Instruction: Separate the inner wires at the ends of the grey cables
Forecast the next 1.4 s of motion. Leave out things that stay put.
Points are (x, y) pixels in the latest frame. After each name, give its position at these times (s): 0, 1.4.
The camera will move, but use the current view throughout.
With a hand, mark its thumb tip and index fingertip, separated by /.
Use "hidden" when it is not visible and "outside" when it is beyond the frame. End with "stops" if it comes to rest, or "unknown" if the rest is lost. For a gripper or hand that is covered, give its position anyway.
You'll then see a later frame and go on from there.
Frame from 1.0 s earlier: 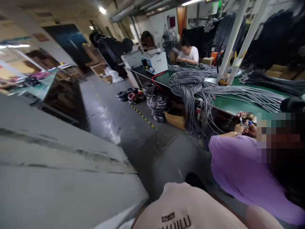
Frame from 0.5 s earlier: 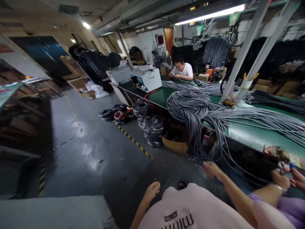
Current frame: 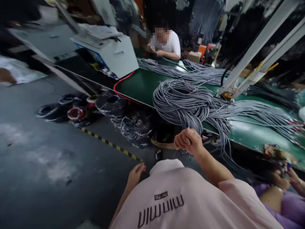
left hand: (149, 159)/(148, 161) (171, 106)/(171, 106)
right hand: (187, 128)/(189, 145) (184, 80)/(182, 87)

